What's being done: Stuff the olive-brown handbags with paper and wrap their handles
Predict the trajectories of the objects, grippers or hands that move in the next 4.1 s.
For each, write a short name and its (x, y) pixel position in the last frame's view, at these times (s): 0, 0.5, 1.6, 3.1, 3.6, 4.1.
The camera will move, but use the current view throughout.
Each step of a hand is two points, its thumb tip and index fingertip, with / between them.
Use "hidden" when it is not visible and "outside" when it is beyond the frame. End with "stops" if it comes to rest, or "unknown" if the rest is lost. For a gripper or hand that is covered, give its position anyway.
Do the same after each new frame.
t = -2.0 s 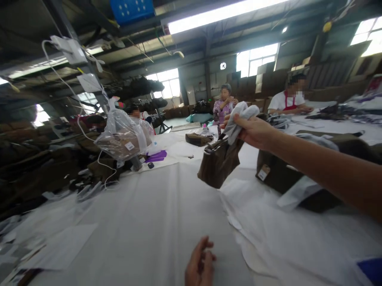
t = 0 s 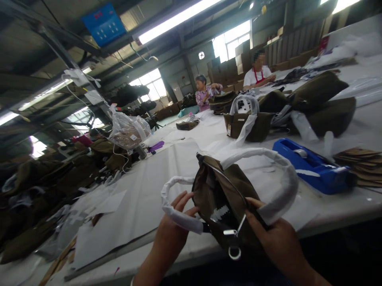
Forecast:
olive-brown handbag with wrapped handles: (226, 207) (231, 208) (242, 223) (218, 220) (221, 229) (216, 228)
left hand: (189, 219)/(198, 215) (208, 198)/(182, 181) (210, 205)/(223, 198) (184, 200)/(189, 202) unknown
right hand: (247, 212)/(244, 201) (235, 214)/(230, 207) (240, 222)/(234, 212) (243, 205)/(246, 212) (241, 216)/(237, 220) (240, 214)/(239, 218)

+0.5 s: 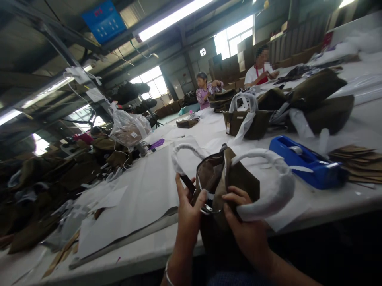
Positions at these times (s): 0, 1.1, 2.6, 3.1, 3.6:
olive-brown handbag with wrapped handles: (226, 199) (235, 213) (213, 211) (215, 218) (211, 218)
left hand: (204, 190)/(180, 175) (205, 196)/(218, 189) (182, 192)/(187, 194) unknown
right hand: (228, 205)/(224, 198) (233, 211)/(229, 204) (237, 196)/(239, 204) (234, 207)/(230, 210) (233, 205)/(233, 209)

